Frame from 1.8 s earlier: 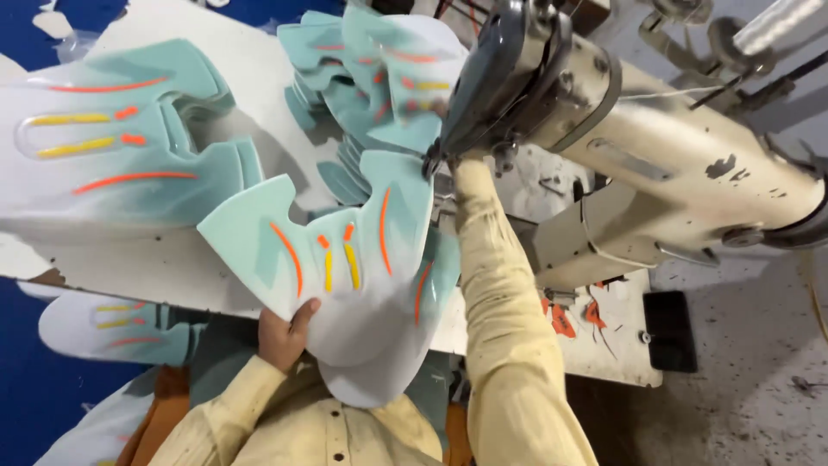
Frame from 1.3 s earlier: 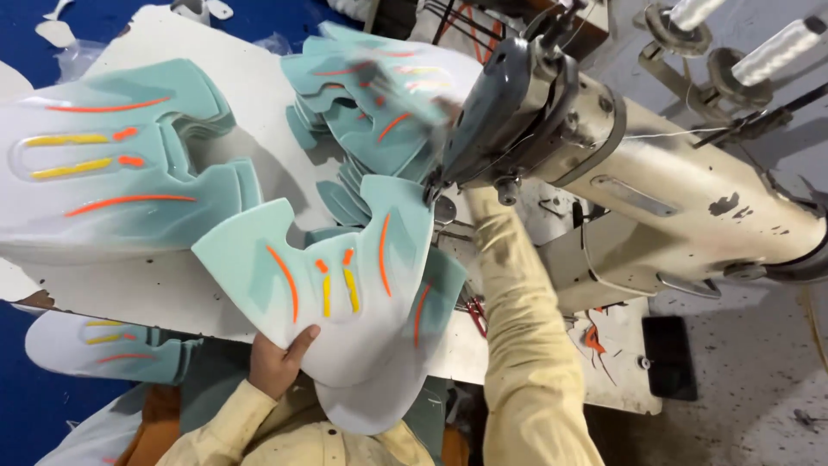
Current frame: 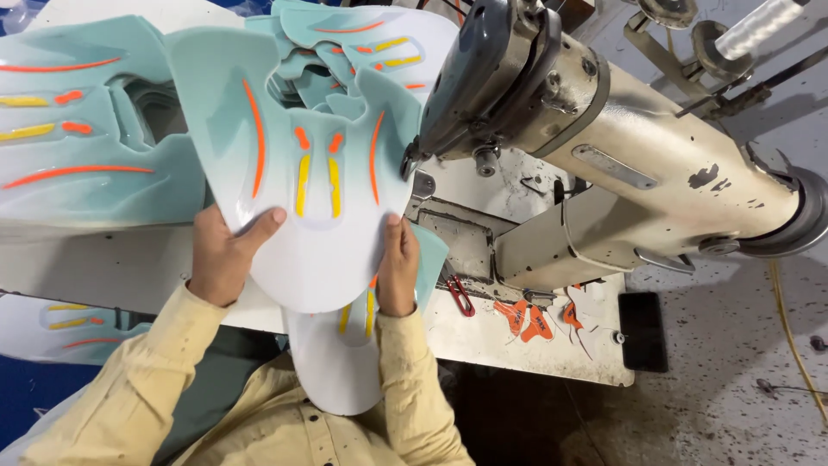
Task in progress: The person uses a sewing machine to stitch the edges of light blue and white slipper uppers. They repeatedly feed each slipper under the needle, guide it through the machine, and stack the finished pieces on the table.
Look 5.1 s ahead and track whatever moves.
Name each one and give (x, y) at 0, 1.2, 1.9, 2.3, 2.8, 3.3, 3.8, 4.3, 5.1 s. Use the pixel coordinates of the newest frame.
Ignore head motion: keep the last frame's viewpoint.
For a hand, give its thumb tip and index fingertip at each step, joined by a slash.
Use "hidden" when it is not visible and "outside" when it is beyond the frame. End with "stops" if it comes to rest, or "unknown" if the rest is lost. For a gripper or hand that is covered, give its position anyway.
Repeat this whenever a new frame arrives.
light blue and white slipper upper: (318, 181) (331, 103) (300, 186) (316, 198) (331, 171) (339, 126) (353, 79) (368, 77) (367, 89)
light blue and white slipper upper: (353, 321) (353, 321) (353, 321) (353, 321) (353, 321) (353, 321) (353, 321) (353, 321) (359, 342)
left hand: (283, 216)/(277, 197) (311, 147)/(296, 126) (202, 222)/(243, 192) (298, 291)/(278, 220) (330, 250)/(299, 195) (346, 202)/(310, 147) (363, 151)/(325, 98) (369, 137)/(341, 86) (305, 342)/(271, 293)
right hand: (396, 219)/(376, 228) (399, 197)/(374, 200) (389, 216)/(377, 215) (400, 207)/(383, 200) (402, 207)/(380, 207) (398, 212)/(380, 210) (402, 204)/(382, 210) (580, 281)/(625, 251) (404, 331)/(404, 307)

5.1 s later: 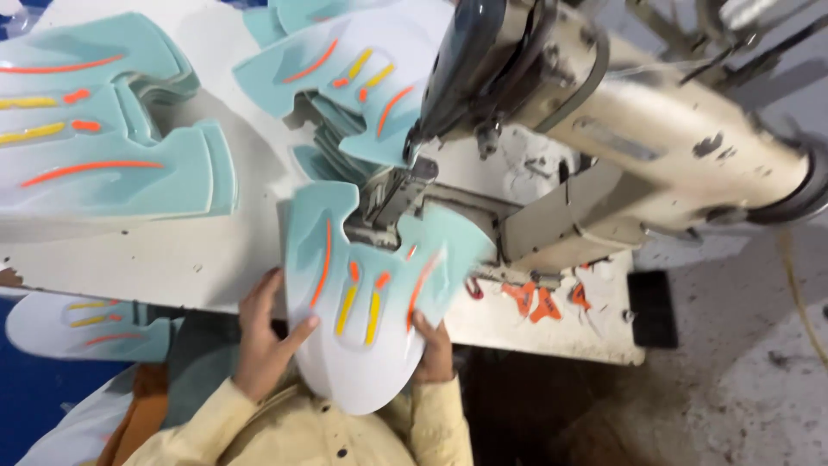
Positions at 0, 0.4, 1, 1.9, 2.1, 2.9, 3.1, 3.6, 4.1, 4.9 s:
light blue and white slipper upper: (360, 308) (299, 292) (305, 258) (309, 256) (323, 246) (297, 244) (299, 234) (313, 184) (321, 136) (329, 74)
left hand: (315, 320)/(280, 273) (275, 344)/(269, 302) (280, 310)/(280, 276) (288, 305)/(285, 284) (306, 287)/(296, 277) (270, 289)/(271, 273) (265, 279)/(267, 265) (280, 221)/(281, 199) (288, 167)/(284, 142) (311, 113)/(303, 100)
right hand: (413, 310)/(413, 286) (412, 204)/(397, 204) (409, 169)/(391, 178) (606, 217)/(632, 200) (465, 161)/(466, 134) (414, 232)/(398, 225) (377, 244)/(371, 234) (391, 195)/(380, 187) (385, 209)/(368, 200) (399, 175)/(377, 184)

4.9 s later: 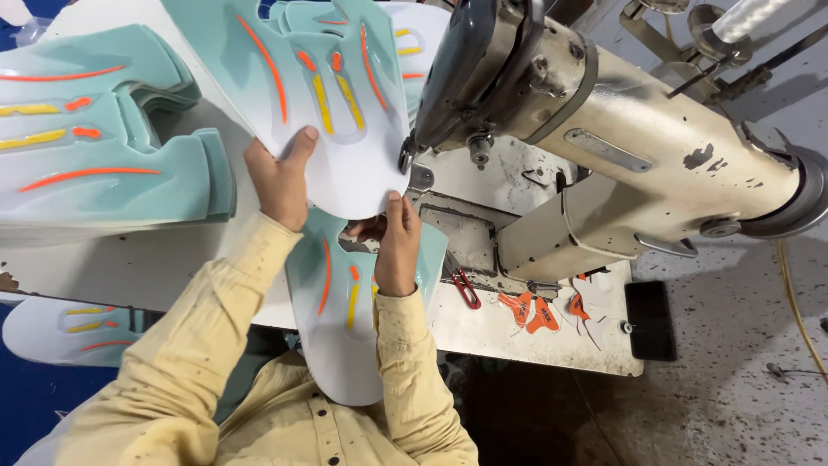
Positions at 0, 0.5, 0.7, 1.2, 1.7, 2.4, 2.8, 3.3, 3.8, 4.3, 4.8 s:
light blue and white slipper upper: (333, 98) (309, 114) (302, 128) (307, 189) (323, 157) (337, 84) (352, 59) (368, 73) (360, 83) stops
light blue and white slipper upper: (354, 302) (354, 302) (354, 302) (354, 302) (354, 302) (354, 302) (354, 302) (354, 302) (358, 299) (315, 296) (297, 288)
left hand: (313, 133)/(305, 121) (323, 179)/(315, 170) (330, 204)/(325, 192) (284, 294)/(286, 206) (329, 244)/(297, 180) (360, 164)/(326, 113) (367, 131)/(332, 75) (375, 133)/(345, 83) (308, 329)/(280, 283) (283, 349)/(278, 307) (261, 351)/(265, 321)
right hand: (396, 192)/(375, 201) (401, 195)/(378, 202) (381, 206)/(367, 202) (391, 198)/(375, 191) (397, 198)/(378, 207) (396, 201)/(378, 208) (492, 207)/(480, 190) (579, 271)/(627, 238) (419, 300)/(425, 287) (391, 275)/(386, 243) (398, 196)/(379, 205)

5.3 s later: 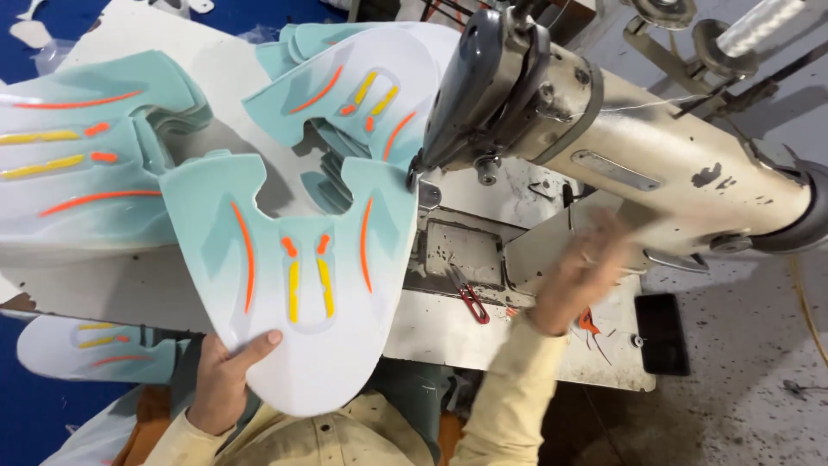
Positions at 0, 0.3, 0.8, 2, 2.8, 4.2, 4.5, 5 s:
light blue and white slipper upper: (370, 100) (370, 100) (366, 76) (373, 49) stops
light blue and white slipper upper: (308, 285) (312, 290) (315, 258) (311, 247) (331, 175) (298, 147) (307, 195) (327, 192)
left hand: (274, 336)/(276, 309) (282, 339)/(283, 319) (288, 291)/(279, 284) (269, 281)/(272, 273) (294, 200)/(290, 184) (323, 230)/(317, 218) (220, 251)/(263, 229) (337, 292)/(312, 233)
right hand: (589, 230)/(602, 213) (601, 275)/(628, 266) (447, 143)/(472, 112) (402, 239)/(386, 246) (399, 230)/(378, 232) (371, 221)/(362, 211) (393, 217)/(382, 209) (409, 208)/(392, 204)

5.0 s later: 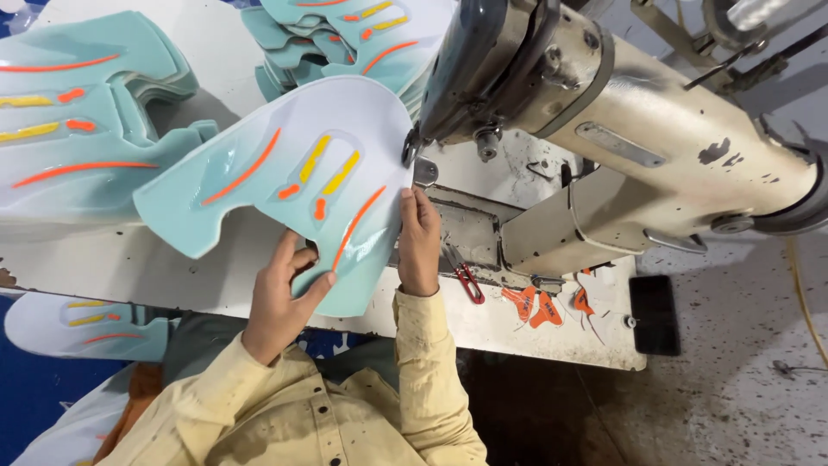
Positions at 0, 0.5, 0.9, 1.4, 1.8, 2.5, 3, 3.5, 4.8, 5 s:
light blue and white slipper upper: (323, 172) (335, 123) (336, 86) (348, 68) (351, 51) (352, 77) (352, 77) (352, 77) (360, 67) (388, 15)
light blue and white slipper upper: (36, 116) (36, 116) (36, 116) (36, 116) (36, 116) (53, 128) (273, 305) (306, 291) (322, 247) (329, 247)
left hand: (335, 276)/(308, 215) (345, 219)/(309, 151) (364, 175)/(315, 117) (374, 144)/(329, 91) (360, 132)/(324, 84) outside (222, 362)/(212, 311) (282, 352)/(282, 317) (303, 293)/(295, 281) (304, 296)/(302, 281)
right hand: (409, 191)/(391, 186) (404, 193)/(391, 213) (402, 202)/(387, 213) (562, 217)/(597, 205) (603, 244)/(650, 224) (380, 293)/(368, 286) (393, 234)/(383, 210) (397, 190)/(381, 198) (460, 149)/(467, 123) (444, 113)/(439, 85)

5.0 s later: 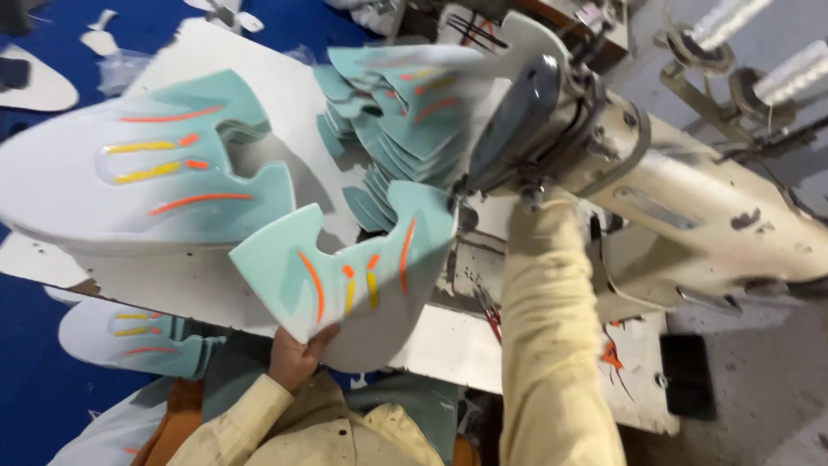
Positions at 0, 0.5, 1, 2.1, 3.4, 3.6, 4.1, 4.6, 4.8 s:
light blue and white slipper upper: (427, 80) (452, 110) (439, 71) (437, 97) (440, 114) (450, 106) (450, 113) (443, 113) (440, 101)
light blue and white slipper upper: (361, 287) (368, 293) (362, 263) (388, 300) stops
stack of slipper uppers: (395, 129) (395, 129) (395, 129) (399, 125) (397, 123) (403, 112) (401, 115) (402, 110) (396, 102)
left hand: (330, 334)/(329, 318) (345, 336)/(335, 317) (340, 314)/(327, 290) (388, 213)/(344, 194) (388, 162)/(377, 151) (392, 157)/(360, 149) (392, 162)/(352, 143) (368, 161)/(388, 155) (354, 166)/(365, 163)
right hand: (470, 166)/(468, 140) (460, 175)/(453, 145) (470, 235)/(477, 216) (463, 110)/(468, 90) (448, 137)/(458, 116) (451, 139)/(464, 117) (454, 140)/(463, 121) (438, 142)/(458, 117) (436, 129)/(454, 95)

